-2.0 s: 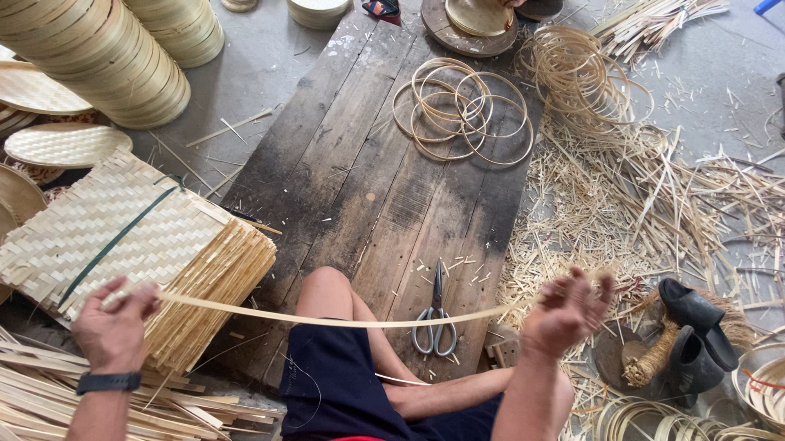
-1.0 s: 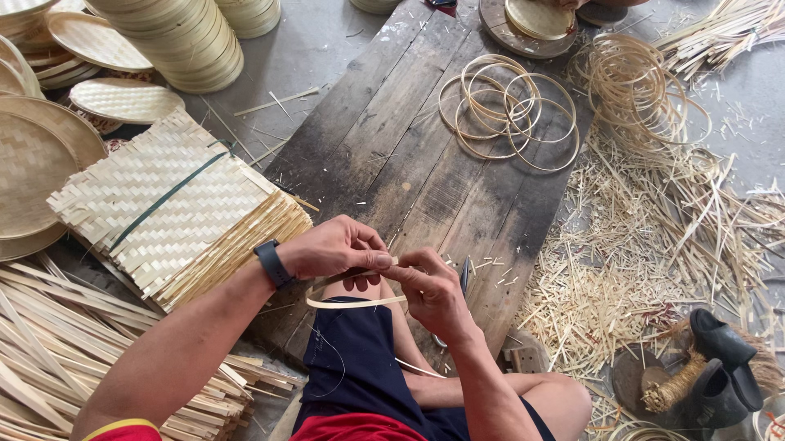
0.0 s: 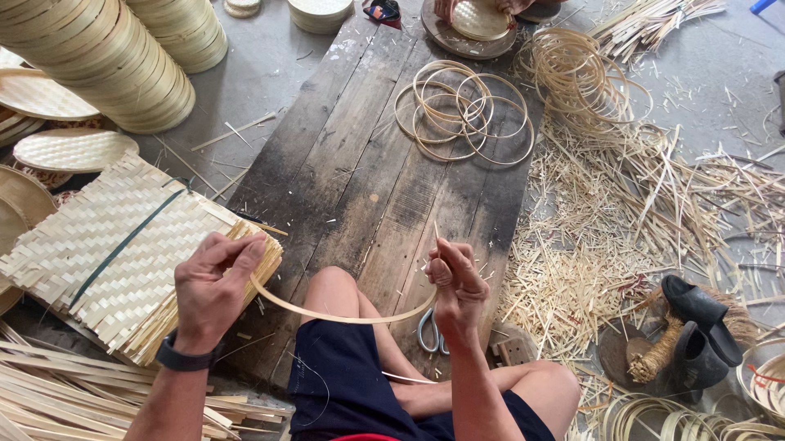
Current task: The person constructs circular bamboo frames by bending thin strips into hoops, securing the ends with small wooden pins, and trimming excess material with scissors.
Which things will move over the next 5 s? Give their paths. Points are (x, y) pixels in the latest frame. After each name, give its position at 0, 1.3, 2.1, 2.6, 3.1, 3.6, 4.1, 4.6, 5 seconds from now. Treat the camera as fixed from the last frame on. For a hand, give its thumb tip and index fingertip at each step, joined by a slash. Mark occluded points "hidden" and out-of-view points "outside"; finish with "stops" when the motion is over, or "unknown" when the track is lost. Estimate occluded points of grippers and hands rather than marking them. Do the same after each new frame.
flat bamboo strip hoop: (352, 320) (339, 311) (362, 327) (418, 319) (422, 309) (407, 251) (393, 225) (436, 249) (437, 255)
thin bamboo binding strip: (407, 379) (407, 379) (407, 379) (407, 379) (407, 379) (407, 379) (415, 339) (426, 284) (427, 286)
left hand: (258, 245)/(262, 237) (367, 281)/(356, 290) (352, 286)/(355, 303) (370, 260)/(382, 275) (375, 263)/(386, 276) (345, 246)/(355, 257) (328, 232)/(338, 233) (403, 280)/(415, 282) (406, 285)/(417, 288)
right hand: (434, 267)/(439, 246) (383, 286)/(381, 278) (395, 284)/(421, 280) (459, 269)/(465, 285) (475, 270)/(461, 284) (438, 316)/(454, 311) (428, 336)/(426, 332) (434, 290)/(431, 290) (437, 297)/(435, 301)

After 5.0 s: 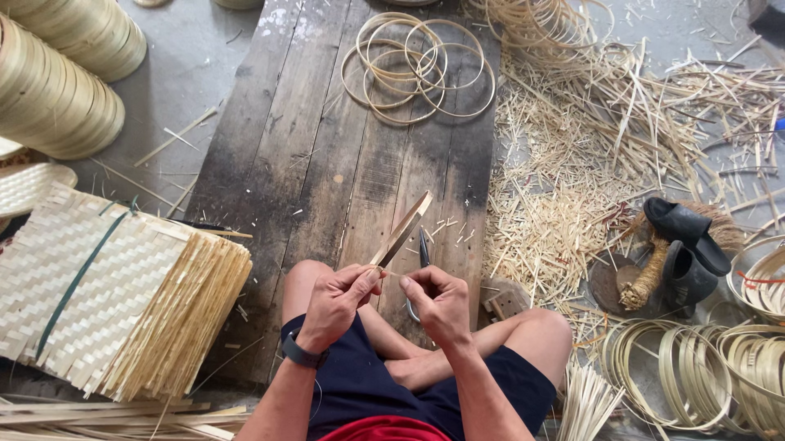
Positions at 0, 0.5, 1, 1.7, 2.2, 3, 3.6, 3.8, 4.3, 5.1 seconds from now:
flat bamboo strip hoop: (397, 238) (400, 243) (403, 249) (375, 251) (413, 257) (384, 252) (431, 278) (372, 257) (441, 285) (380, 265)
thin bamboo binding strip: (391, 273) (390, 282) (391, 285) (395, 273) (398, 290) hidden hidden (354, 209) (486, 282) (361, 274)
left hand: (371, 275)/(383, 275) (375, 281)/(386, 279) (376, 284)/(387, 286) (388, 288)/(392, 281) (374, 278)/(383, 282) (383, 290)/(389, 288) (386, 299)/(391, 308) (372, 288)/(380, 282) (398, 311)/(403, 319) (359, 278)/(358, 261)
right hand: (405, 280)/(405, 285) (404, 288)/(407, 293) (406, 289)/(407, 296) (410, 274)/(418, 259) (424, 286)/(415, 296) (379, 291)/(384, 287) (397, 253)/(385, 266) (391, 289)/(397, 270) (413, 270)/(403, 278) (369, 272)/(364, 276)

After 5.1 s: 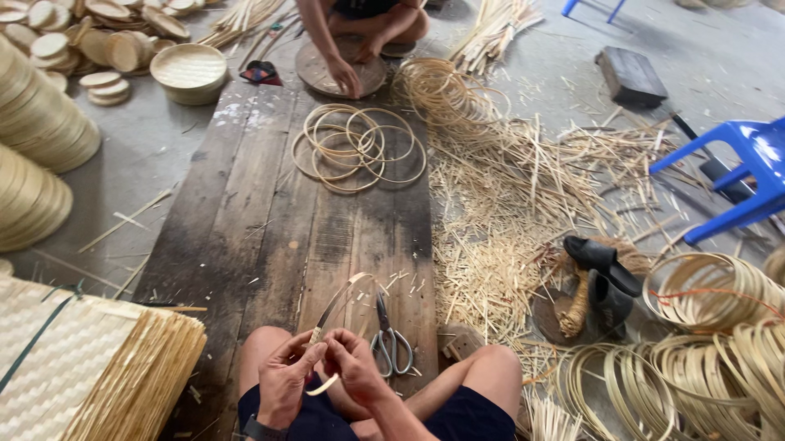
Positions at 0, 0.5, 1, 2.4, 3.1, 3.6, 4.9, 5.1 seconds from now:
flat bamboo strip hoop: (340, 331) (312, 318) (322, 381) (314, 335) (326, 343) (276, 295) (300, 319) (298, 322)
metal scissors: (388, 337) (388, 337) (388, 337) (388, 337) (388, 337) (383, 330) (349, 384) (354, 386)
thin bamboo binding strip: (321, 339) (340, 326) (335, 380) (286, 360) (296, 375) (281, 308) (350, 280) (343, 270)
left hand: (319, 346)/(317, 330) (278, 373)/(281, 379) (296, 368)/(302, 375) (283, 325)/(279, 320) (294, 336)/(295, 328) (242, 314)/(251, 312) (299, 332)/(304, 326) (288, 329)/(292, 324)
right hand: (328, 338)/(324, 343) (293, 367)/(292, 366) (308, 361)/(309, 365) (333, 330)/(322, 348) (312, 427)/(337, 438) (380, 353)/(395, 344) (341, 399)/(365, 394) (345, 399)/(370, 398)

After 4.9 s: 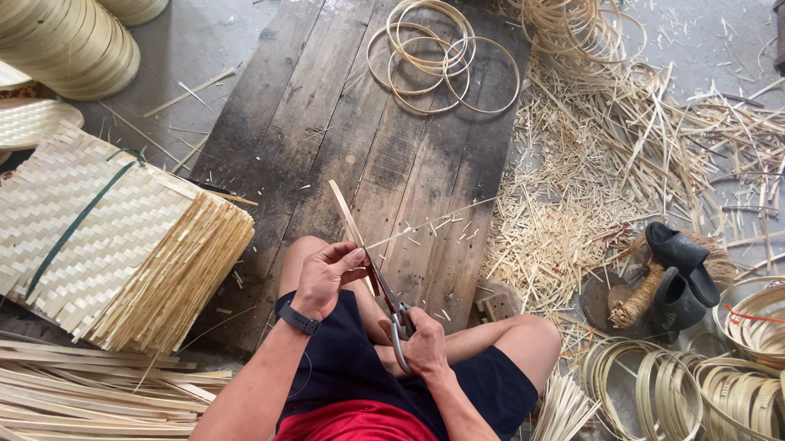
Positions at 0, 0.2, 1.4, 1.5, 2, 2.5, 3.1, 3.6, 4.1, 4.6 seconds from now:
flat bamboo strip hoop: (355, 238) (351, 240) (385, 350) (383, 353) (382, 356) (370, 302) (393, 167) (417, 30) stops
metal scissors: (395, 316) (398, 318) (402, 281) stops
thin bamboo binding strip: (429, 223) (427, 207) stops
left hand: (354, 252)/(360, 248) (343, 247)/(348, 243) (358, 263)/(360, 295) (357, 254)/(348, 302) (352, 258)/(347, 297) (309, 245)/(313, 261) (277, 288)/(272, 276) (211, 408)/(213, 404) (239, 385)/(240, 363) (214, 376)/(219, 368)
right hand: (382, 323)/(405, 325) (384, 323)/(406, 328) (360, 301)/(359, 279) (357, 301)/(354, 286) (347, 297)/(356, 291) (442, 251)/(423, 259) (443, 227)/(432, 223) (387, 272)/(379, 274) (343, 323)/(338, 323) (346, 328)/(341, 329)

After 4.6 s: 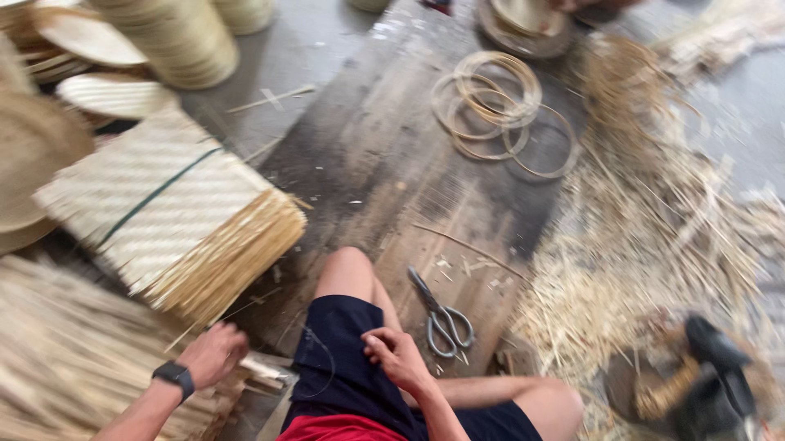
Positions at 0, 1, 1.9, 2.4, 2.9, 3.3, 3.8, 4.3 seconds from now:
flat bamboo strip hoop: hidden (409, 296) (347, 295) (338, 296) (362, 274) (390, 218) (406, 298) (380, 289)
left hand: (238, 352)/(244, 345) (201, 296)/(196, 292) (375, 259)/(377, 264) (367, 274)/(366, 283) (364, 256)/(371, 268) (388, 256)/(398, 255) (393, 288)/(406, 286) (356, 258)/(360, 269)
right hand: (370, 340)/(365, 340) (635, 296)/(643, 294) (399, 275)/(381, 265) (384, 283)/(387, 267) (388, 277)/(402, 257) (384, 275)/(374, 270) (423, 303)/(412, 290) (441, 278)/(445, 266)

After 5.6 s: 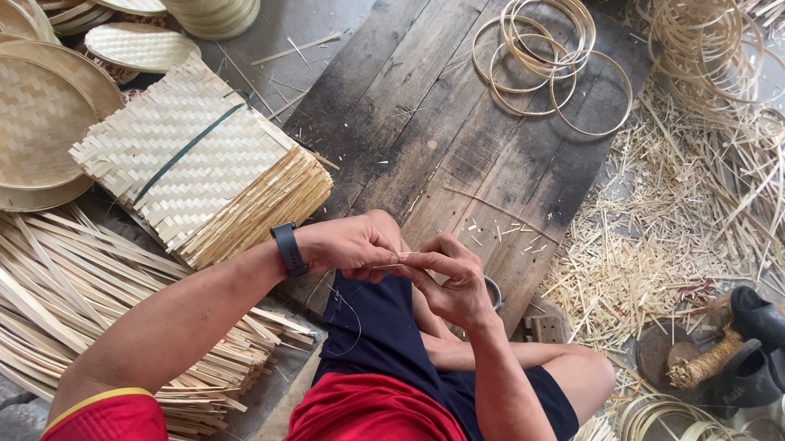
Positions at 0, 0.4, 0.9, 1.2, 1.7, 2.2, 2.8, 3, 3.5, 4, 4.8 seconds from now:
flat bamboo strip hoop: (390, 263) (372, 236) (331, 164) (367, 174) (403, 158) (403, 145) (426, 164) (432, 172) (438, 216) (462, 260) (468, 258)
thin bamboo binding strip: (503, 212) (503, 212) (503, 212) (503, 212) (503, 212) (476, 204) (427, 189) (418, 207) (429, 252) (469, 223) (537, 175)
left hand: (402, 259)/(388, 276) (367, 224)/(372, 237) (251, 154)/(267, 162) (292, 177)/(310, 181) (345, 162)/(356, 162) (355, 152)/(367, 151) (390, 187)/(407, 188) (403, 215)/(417, 211) (414, 250)/(425, 248) (423, 279)/(432, 284) (438, 264)/(443, 273)
right hand: (402, 270)/(403, 257) (539, 239)/(529, 241) (652, 292)/(640, 292) (602, 280)/(592, 280) (445, 212)/(453, 198) (461, 202)/(462, 204) (434, 195)/(436, 193) (424, 212)/(426, 212) (437, 258)/(436, 260) (435, 248)/(437, 250) (467, 288)/(463, 293)

